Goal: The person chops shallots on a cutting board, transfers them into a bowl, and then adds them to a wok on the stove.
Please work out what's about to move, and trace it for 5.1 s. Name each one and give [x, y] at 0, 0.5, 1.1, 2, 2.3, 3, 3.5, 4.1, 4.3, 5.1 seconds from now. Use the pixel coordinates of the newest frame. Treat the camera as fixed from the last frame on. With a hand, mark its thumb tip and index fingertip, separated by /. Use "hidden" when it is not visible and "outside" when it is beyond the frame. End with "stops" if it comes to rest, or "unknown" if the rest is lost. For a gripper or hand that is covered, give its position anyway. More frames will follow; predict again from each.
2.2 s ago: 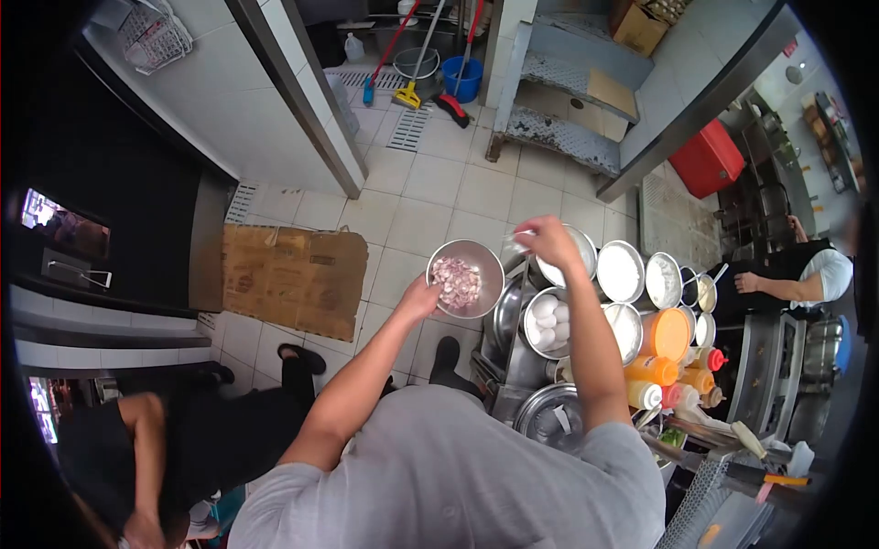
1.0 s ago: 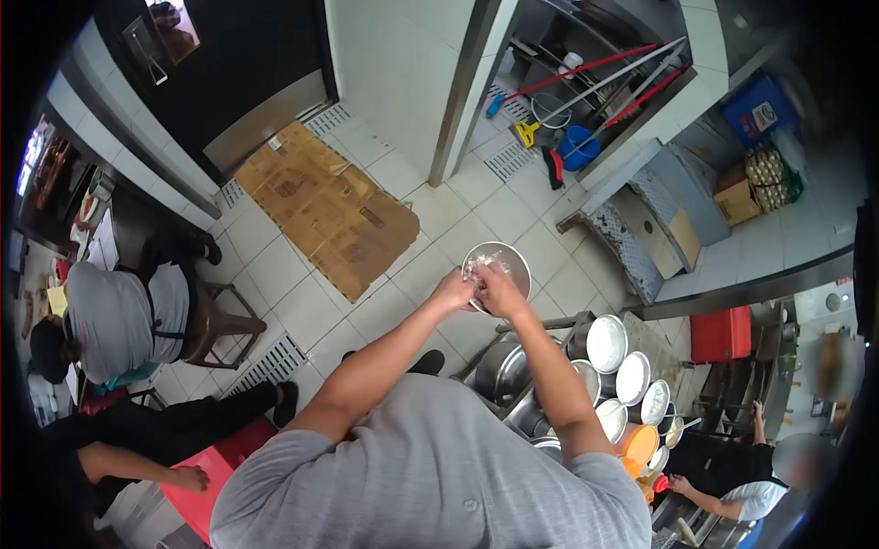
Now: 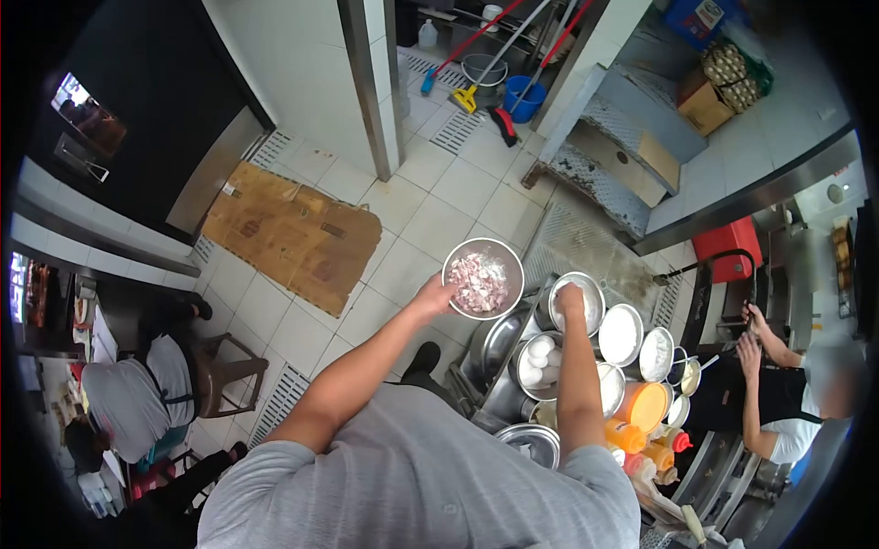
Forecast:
small steel mixing bowl: [483, 279] [477, 294] [448, 308] [415, 304] [236, 412] [185, 519] [166, 523] [172, 544] outside outside
portion of chopped pink shallots: [478, 281] [469, 299] [440, 313] [403, 299] [227, 406] [190, 528] [172, 528] [177, 547] outside outside
left hand: [459, 286]/[468, 276] [458, 297]/[465, 289] [421, 319]/[434, 310] [396, 322]/[406, 315] [237, 425]/[246, 421] [196, 526]/[194, 522] [175, 528]/[174, 526] [177, 548]/[177, 545] outside outside
right hand: [555, 297]/[556, 296] [511, 292]/[504, 284] [473, 306]/[465, 290] [412, 335]/[396, 310] [241, 415]/[234, 407] [186, 524]/[187, 528] [168, 526]/[168, 523] [177, 544]/[179, 546] outside outside

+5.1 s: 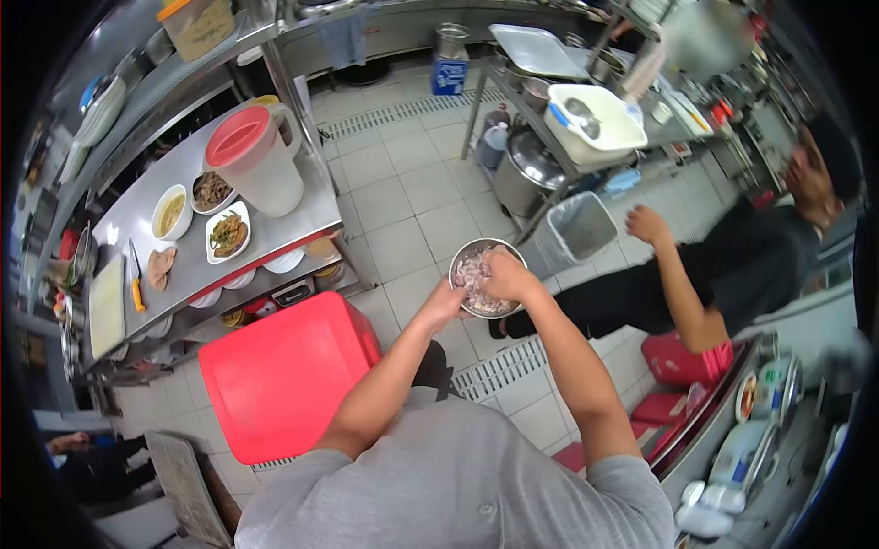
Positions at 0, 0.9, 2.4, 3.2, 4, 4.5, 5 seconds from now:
small steel mixing bowl: [488, 277] [452, 76] [493, 0] outside outside stops
portion of chopped pink shallots: [477, 279] [444, 79] outside outside outside stops
left hand: [467, 293]/[476, 278] [440, 80]/[446, 80] outside/[489, 1] outside outside stops
right hand: [481, 278]/[485, 265] [445, 93]/[442, 86] outside outside outside stops

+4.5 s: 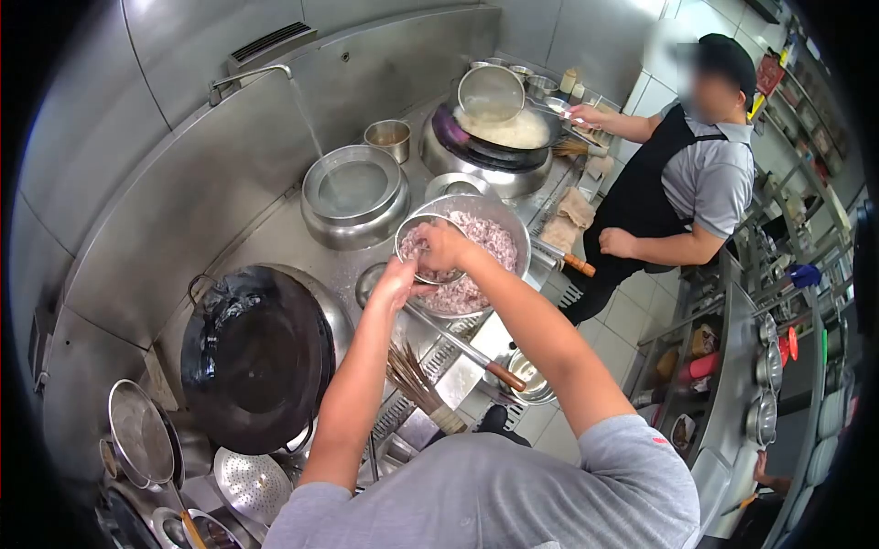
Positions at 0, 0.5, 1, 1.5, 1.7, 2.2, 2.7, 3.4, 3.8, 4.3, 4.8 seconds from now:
small steel mixing bowl: [431, 248] [438, 246] [434, 237] [438, 217] [436, 217] [441, 221] [434, 223] [447, 215] [423, 213] [371, 260] [366, 279]
portion of chopped pink shallots: [418, 247] [425, 245] [425, 239] [431, 240] [434, 243] [435, 244] [437, 258] hidden hidden hidden hidden
left hand: [417, 258]/[422, 249] [426, 256]/[430, 248] [421, 247]/[424, 239] [419, 228]/[408, 218] [419, 231]/[407, 216] [420, 236]/[413, 218] [413, 236]/[405, 222] [417, 230]/[410, 197] [394, 225]/[383, 197] [352, 287]/[339, 264] [353, 308]/[343, 289]
right hand: [422, 254]/[424, 243] [430, 250]/[430, 242] [416, 232]/[426, 237] [432, 238]/[426, 228] [436, 232]/[437, 222] [434, 238]/[431, 236] [444, 257]/[435, 250] [431, 248]/[424, 235] [470, 280]/[453, 249] [445, 251]/[448, 229] [448, 273]/[436, 253]

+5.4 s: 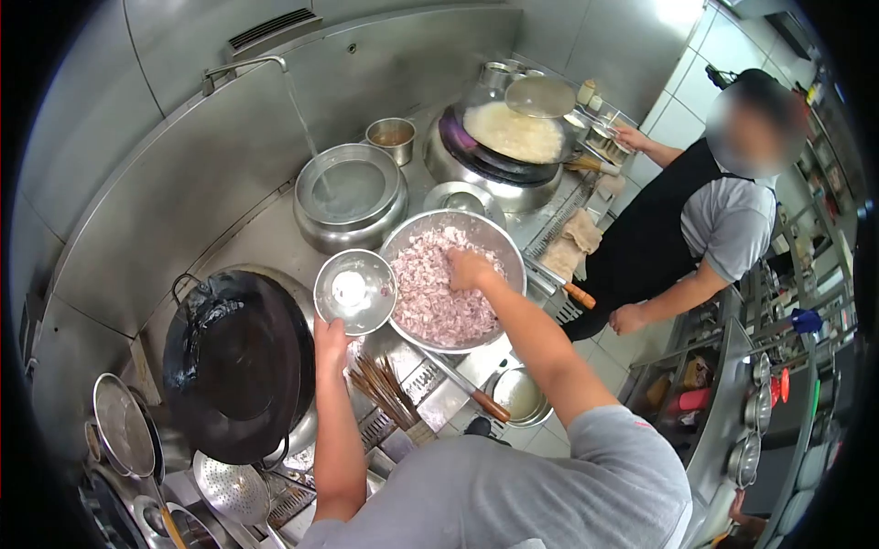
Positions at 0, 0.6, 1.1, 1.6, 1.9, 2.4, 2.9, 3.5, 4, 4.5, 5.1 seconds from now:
small steel mixing bowl: [356, 291] [358, 294] [358, 294] [391, 269] [386, 267] [561, 373] [654, 447] [668, 386] [653, 405] [677, 395] [663, 403]
left hand: [342, 322]/[334, 296] [342, 326]/[334, 297] [342, 322]/[333, 296] [362, 285]/[357, 249] [354, 289]/[343, 254] [546, 398]/[537, 379] [643, 449]/[643, 445] [661, 394]/[659, 381] [653, 412]/[638, 404] [672, 402]/[660, 391] [657, 413]/[653, 400]
right hand: [453, 285]/[453, 259] [452, 280]/[447, 261] [420, 277]/[419, 271] [415, 298]/[418, 296] [447, 298]/[445, 287] [601, 382]/[601, 377] [683, 459]/[681, 457] [710, 384]/[708, 385] [691, 384]/[689, 385] [687, 384]/[686, 386] [668, 389]/[664, 390]

